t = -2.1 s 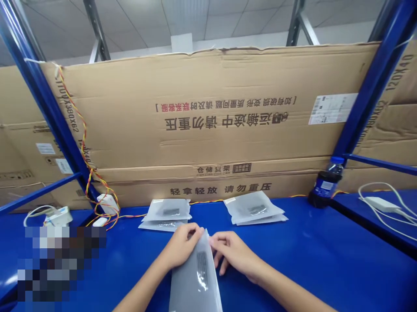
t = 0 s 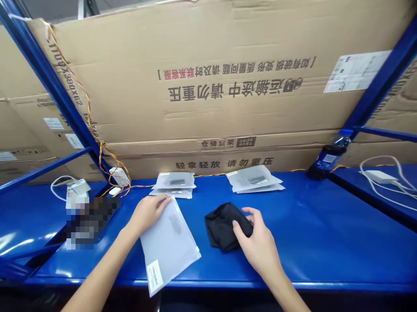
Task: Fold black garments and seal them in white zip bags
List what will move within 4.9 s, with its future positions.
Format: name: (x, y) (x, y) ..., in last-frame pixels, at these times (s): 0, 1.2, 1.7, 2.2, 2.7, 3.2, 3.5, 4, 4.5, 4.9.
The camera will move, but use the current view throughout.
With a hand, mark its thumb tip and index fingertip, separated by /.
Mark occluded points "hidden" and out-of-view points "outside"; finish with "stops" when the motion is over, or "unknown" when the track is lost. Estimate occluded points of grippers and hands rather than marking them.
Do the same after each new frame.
frosted white zip bag: (168, 245) (161, 238) stops
black garment: (227, 227) (231, 232) (240, 227) (251, 249) (253, 251) (245, 240) (246, 237) (248, 243) (249, 240) (241, 232)
left hand: (171, 200)/(171, 204) (201, 233)/(207, 222) (206, 221)/(201, 216) (207, 269)/(213, 278) (230, 225)/(230, 229) (224, 200)/(222, 198) (227, 203)/(226, 203) (216, 286)/(222, 272) (205, 221)/(204, 225) (227, 241)/(233, 234)
right hand: (234, 220)/(240, 211) (254, 221)/(254, 215) (277, 213)/(281, 211) (327, 275)/(322, 274) (285, 219)/(278, 218) (263, 198)/(265, 197) (278, 202)/(276, 200) (319, 294)/(299, 265) (299, 227)/(291, 222) (279, 225)/(283, 225)

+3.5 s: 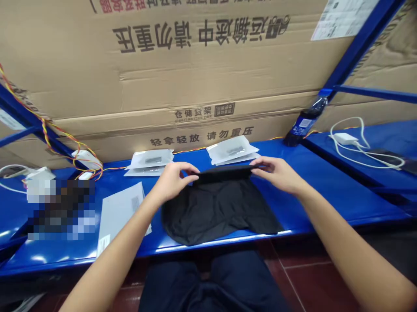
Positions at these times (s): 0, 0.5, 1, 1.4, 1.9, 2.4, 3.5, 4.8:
frosted white zip bag: (121, 217) (121, 217) (121, 217) (121, 217) (121, 217) (121, 217) (122, 219) (181, 206)
black garment: (218, 206) (219, 212) (220, 208) (214, 203) (224, 201) (213, 206) (206, 230) hidden
left hand: (200, 177)/(200, 177) (187, 251)/(192, 240) (176, 198)/(178, 201) (199, 213)/(205, 205) (204, 244)/(212, 235) (187, 234)/(194, 227) (139, 224)/(154, 205) (173, 223)/(205, 204)
right hand: (250, 170)/(248, 169) (275, 242)/(262, 222) (265, 191)/(260, 187) (248, 192)/(253, 191) (251, 180)/(256, 172) (242, 198)/(252, 202) (220, 246)/(198, 223) unknown

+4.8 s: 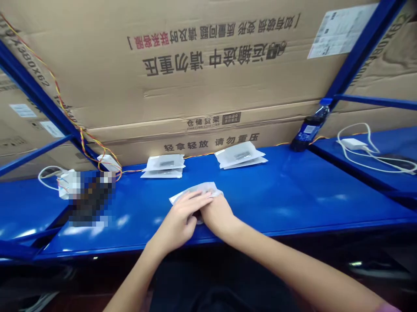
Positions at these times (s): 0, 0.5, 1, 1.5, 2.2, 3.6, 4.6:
frosted white zip bag: (195, 198) (201, 198) (205, 207) (207, 212) (198, 160) stops
frosted white zip bag: (164, 163) (164, 163) (164, 163) (164, 163) (164, 163) (187, 215) (172, 190)
left hand: (187, 217)/(215, 199) (190, 218)/(215, 200) (190, 233)/(204, 220) (187, 243)/(202, 236) (182, 214)/(182, 208) (192, 174)/(191, 178) (166, 162)/(166, 167)

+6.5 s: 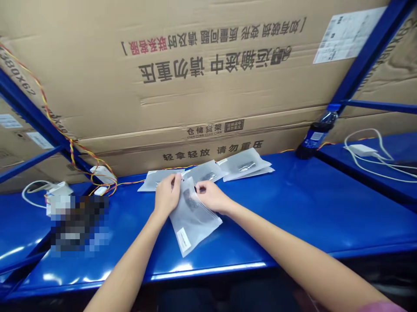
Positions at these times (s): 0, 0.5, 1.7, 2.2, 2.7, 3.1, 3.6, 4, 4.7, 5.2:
frosted white zip bag: (192, 218) (167, 224) (132, 225) stops
black garment: (197, 192) (211, 209) (235, 216) (230, 219) (231, 215) (240, 235) (238, 256) (232, 239) (237, 240) (238, 241)
left hand: (180, 175)/(183, 184) (160, 182)/(156, 194) (206, 225)/(211, 218) (176, 221)/(180, 220) (190, 214)/(188, 218) (204, 238)/(199, 249) (210, 212)/(209, 216) (209, 191)/(205, 194) (213, 241)/(221, 239) (188, 273)/(197, 266)
right hand: (189, 198)/(195, 196) (220, 207)/(227, 205) (252, 218)/(258, 200) (281, 205)/(282, 200) (287, 202)/(279, 198) (296, 229)/(290, 228) (273, 211)/(266, 212) (246, 183)/(250, 187) (283, 212)/(274, 218) (316, 250)/(301, 247)

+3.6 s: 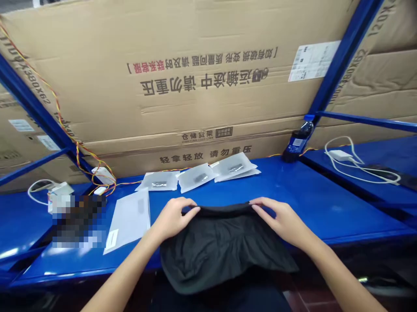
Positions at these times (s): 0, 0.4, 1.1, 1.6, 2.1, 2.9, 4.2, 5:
frosted white zip bag: (128, 220) (128, 220) (128, 220) (128, 220) (128, 220) (128, 220) (131, 219) (199, 216)
black garment: (222, 245) (219, 233) (222, 232) (221, 231) (213, 218) (216, 217) (204, 239) (203, 247)
left hand: (199, 207)/(198, 211) (200, 190)/(197, 194) (200, 231)/(207, 231) (176, 256)/(184, 252) (201, 217)/(208, 210) (203, 244)/(209, 237) (138, 224)/(147, 209) (191, 239)/(207, 212)
right hand: (253, 206)/(249, 208) (232, 183)/(237, 187) (262, 207)/(255, 213) (286, 238)/(276, 237) (246, 207)/(252, 208) (239, 210)/(241, 208) (197, 263)/(192, 228) (210, 245)/(193, 234)

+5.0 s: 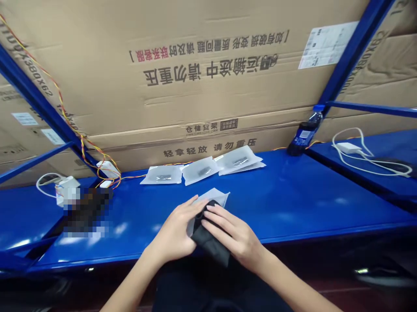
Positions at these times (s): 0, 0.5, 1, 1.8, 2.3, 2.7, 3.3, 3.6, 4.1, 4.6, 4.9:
frosted white zip bag: (206, 206) (199, 200) (202, 203) (207, 209) (203, 209) (195, 166) stops
frosted white zip bag: (163, 175) (163, 175) (163, 175) (163, 175) (163, 175) (163, 175) (162, 180) (189, 236) (193, 230) (182, 220) (179, 212)
left hand: (198, 229)/(214, 203) (192, 225)/(222, 198) (200, 232)/(208, 215) (194, 235)/(202, 238) (187, 227)/(194, 226) (187, 221)/(189, 211) (170, 187)/(169, 195) (200, 201)/(196, 207) (192, 190)/(191, 195) (183, 183)/(182, 187) (181, 179)/(180, 183)
right hand: (218, 234)/(201, 223) (205, 207)/(194, 202) (204, 210)/(195, 201) (220, 228)/(211, 227) (211, 207)/(199, 201) (201, 170)/(190, 163) (187, 194)/(192, 201) (189, 197)/(193, 200) (193, 195)/(193, 194) (195, 208)/(197, 209) (196, 216)/(201, 218)

